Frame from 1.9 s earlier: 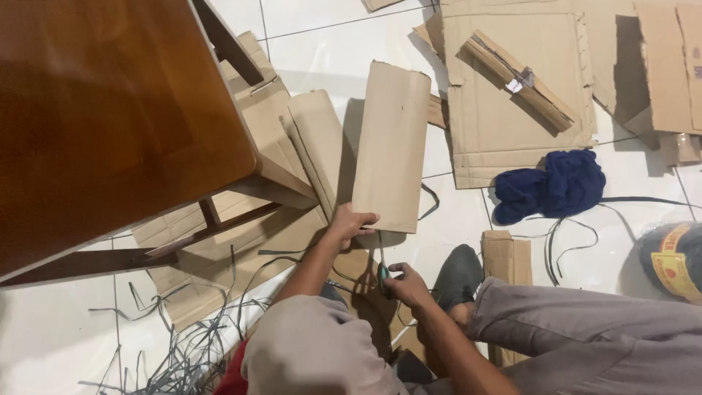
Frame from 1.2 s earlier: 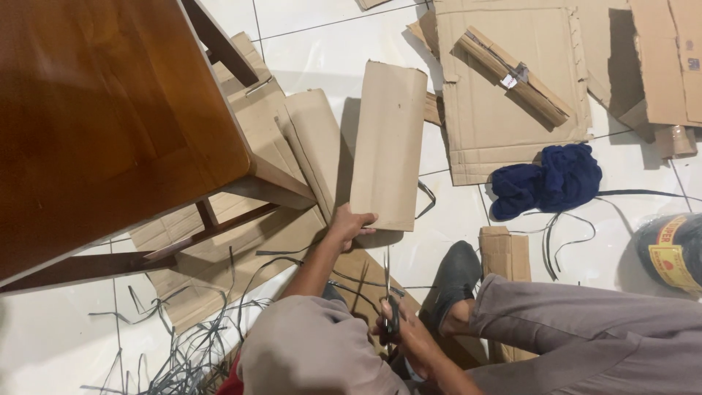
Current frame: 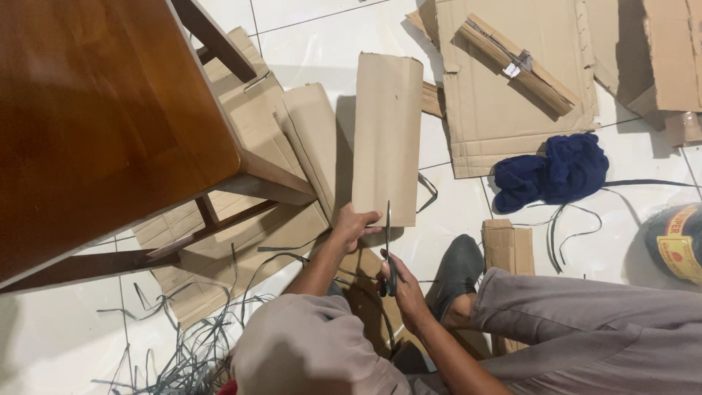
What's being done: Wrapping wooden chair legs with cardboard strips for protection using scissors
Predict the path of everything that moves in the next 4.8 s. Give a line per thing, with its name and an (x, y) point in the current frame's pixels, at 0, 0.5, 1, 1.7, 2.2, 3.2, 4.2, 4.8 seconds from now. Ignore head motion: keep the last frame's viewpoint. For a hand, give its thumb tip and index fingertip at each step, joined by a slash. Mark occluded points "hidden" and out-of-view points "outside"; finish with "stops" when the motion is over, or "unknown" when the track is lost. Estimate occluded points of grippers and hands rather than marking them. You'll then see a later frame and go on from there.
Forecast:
scissors with black and green handles: (388, 252) (388, 250) (390, 250) (392, 231) (392, 221) (390, 210) (391, 190) (387, 178)
left hand: (379, 215)/(372, 209) (378, 216)/(373, 208) (379, 216)/(373, 210) (380, 220)/(371, 207) (384, 223)/(375, 210) (381, 223)/(373, 211) (384, 228)/(377, 220) (381, 231)/(374, 222)
right hand: (384, 265)/(379, 254) (386, 260)/(378, 250) (385, 260)/(380, 249) (388, 236)/(389, 237) (390, 225)/(392, 230) (382, 215)/(387, 219) (384, 191)/(388, 194) (380, 182)/(387, 184)

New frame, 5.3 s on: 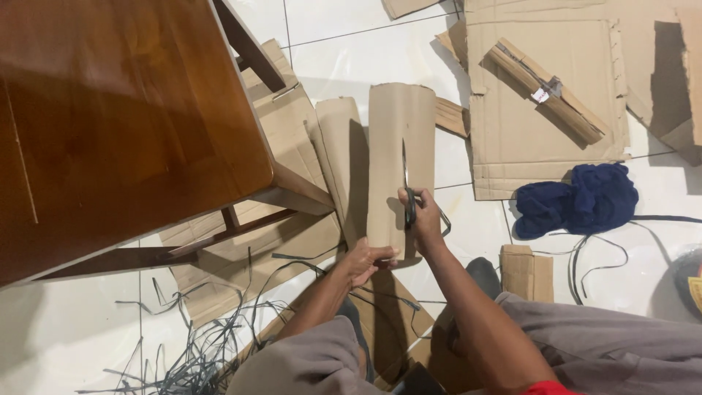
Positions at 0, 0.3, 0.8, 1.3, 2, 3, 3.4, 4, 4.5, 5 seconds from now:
scissors with black and green handles: (407, 187) (406, 174) (407, 167) (405, 163) (409, 150) (416, 134) (412, 188) (434, 199) stops
roll of corrugated cardboard: (401, 170) (399, 174) (400, 175) (401, 177) (406, 185) (401, 199) stops
long cardboard strip: hidden hidden hidden hidden hidden (392, 210) (346, 214) (267, 253) (222, 245) (223, 238)
left hand: (397, 252)/(391, 241) (394, 257)/(388, 247) (397, 261)/(391, 251) (398, 264)/(393, 254) (400, 274)/(397, 262) (394, 304)/(397, 295) (340, 295)/(326, 283) (231, 284)/(230, 270) (173, 258)/(199, 262) (178, 232)/(198, 232)
right hand: (399, 190)/(405, 195) (400, 178)/(404, 181) (399, 169)/(405, 172) (397, 167)/(403, 168) (400, 151)/(406, 155) (404, 138)/(411, 142) (403, 210)/(415, 203) (327, 231)/(316, 206) (241, 244)/(230, 241) (227, 237)/(214, 234)

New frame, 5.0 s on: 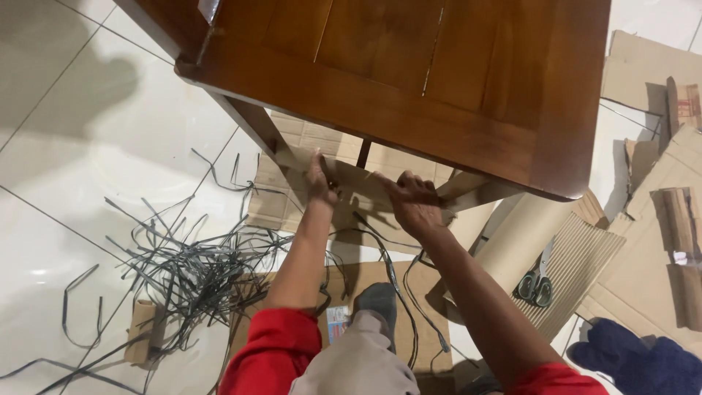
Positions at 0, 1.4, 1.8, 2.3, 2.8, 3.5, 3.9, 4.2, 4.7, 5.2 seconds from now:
scissors with black and green handles: (539, 274) (539, 274) (539, 274) (539, 274) (539, 274) (539, 274) (539, 274) (531, 285) (527, 282) (516, 290)
long cardboard strip: (360, 183) (365, 186) (366, 184) (366, 186) (374, 196) (409, 242) (415, 276) (416, 274) (415, 265) (406, 260)
left hand: (316, 146)/(319, 157) (319, 151)/(328, 162) (371, 172)/(362, 170) (360, 160)/(364, 161) (363, 163)/(354, 181) (474, 277)/(473, 265) (476, 270)/(469, 271) (474, 260)/(467, 262) (474, 247)/(464, 249) (470, 241)/(463, 243)
right hand: (389, 192)/(377, 180) (404, 213)/(393, 192) (407, 207)/(397, 185) (447, 223)/(463, 224) (447, 225)/(454, 238) (494, 279)/(494, 282) (523, 278)/(520, 280) (525, 303)/(533, 300) (516, 304)/(530, 302) (519, 294)/(519, 286)

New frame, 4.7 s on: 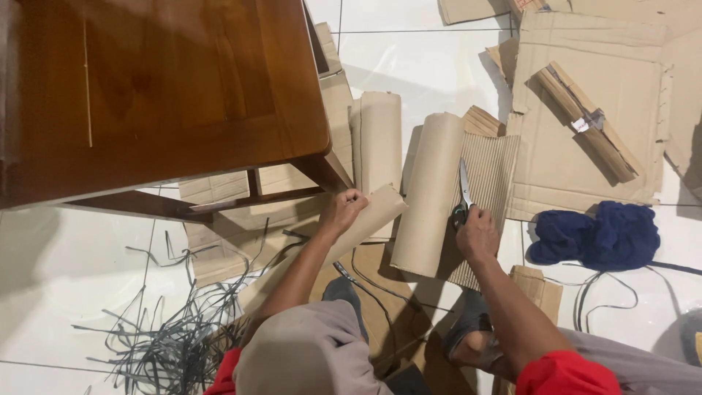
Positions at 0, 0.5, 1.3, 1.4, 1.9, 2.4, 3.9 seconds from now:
scissors with black and green handles: (465, 201) (449, 215) (425, 259) (424, 256) stops
left hand: (368, 203)/(366, 207) (365, 198)/(364, 203) (385, 203)/(386, 206) (386, 204)/(387, 208) (387, 204)/(387, 209) (385, 202)/(385, 208) (391, 210)/(392, 213)
right hand: (462, 226)/(473, 218) (444, 219)/(451, 210) (426, 286)/(423, 258) (425, 281)/(422, 256) (425, 276)/(421, 254) (423, 273)/(420, 252) (422, 271)/(422, 254)

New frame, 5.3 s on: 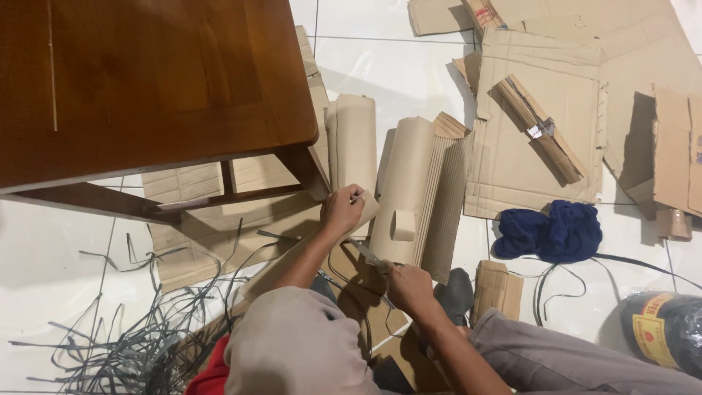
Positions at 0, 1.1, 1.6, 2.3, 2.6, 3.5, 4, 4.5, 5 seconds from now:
scissors with black and green handles: (378, 263) (360, 176) stops
roll of corrugated cardboard: (406, 192) (406, 192) (406, 192) (406, 192) (406, 192) (427, 174) (442, 191) (432, 189) (423, 191)
long cardboard strip: (310, 250) (317, 246) (326, 251) (407, 222) (479, 223) (442, 242) (391, 250) (449, 248) (417, 225)
small cardboard offcut: (404, 225) (407, 218) (480, 241) hidden hidden hidden hidden hidden hidden
left hand: (362, 200)/(365, 199) (368, 207)/(371, 203) (378, 209)/(382, 203) (445, 151)/(451, 139) (418, 196)/(413, 176) (401, 211)/(395, 167) (396, 204)/(431, 175) (387, 191)/(411, 164) (385, 240)/(375, 241)
right hand: (390, 278)/(388, 270) (406, 221)/(414, 224) (487, 239)/(486, 234) (427, 223)/(422, 204) (485, 208)/(490, 198) (441, 242)/(452, 239) (397, 252)/(401, 259) (443, 239)/(452, 227) (420, 227)/(408, 217)

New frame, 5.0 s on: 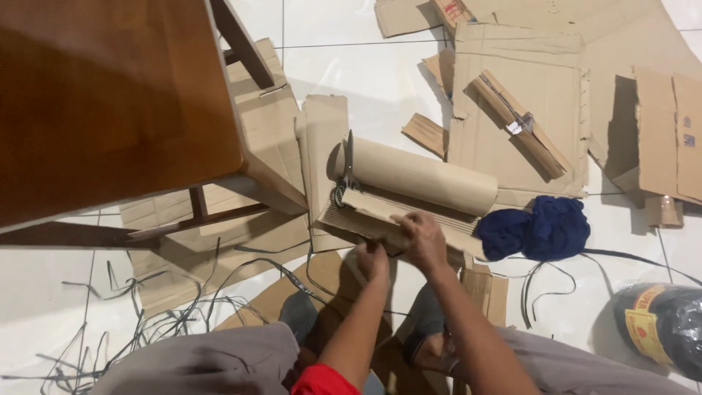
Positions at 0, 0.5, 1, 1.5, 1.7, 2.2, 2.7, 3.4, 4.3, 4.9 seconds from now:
scissors with black and green handles: (347, 178) (347, 178) (347, 178) (347, 178) (347, 178) (366, 162) (412, 225) (425, 229) (440, 221) (399, 252)
roll of corrugated cardboard: (417, 181) (417, 181) (417, 181) (417, 181) (417, 181) (417, 181) (417, 181) (417, 181) (403, 181) (400, 181)
long cardboard strip: (408, 225) (383, 243) (367, 245) (365, 238) (363, 241) (365, 245) (372, 244) (351, 243) (327, 196) (325, 201)
left hand: (379, 242)/(370, 242) (367, 247)/(362, 234) (348, 246)/(350, 240) (342, 241)/(341, 246) (347, 244)/(351, 243) (350, 246)/(339, 242) (352, 244)/(321, 231) (383, 261)/(345, 238) (338, 219)/(330, 197) (342, 230)/(331, 216)
right hand: (408, 229)/(395, 220) (374, 248)/(364, 238) (352, 258)/(345, 237) (347, 246)/(344, 235) (351, 217)/(349, 206) (376, 187)/(372, 175) (428, 240)/(425, 227) (428, 245)/(432, 237) (425, 224)/(450, 234) (385, 258)/(394, 253)

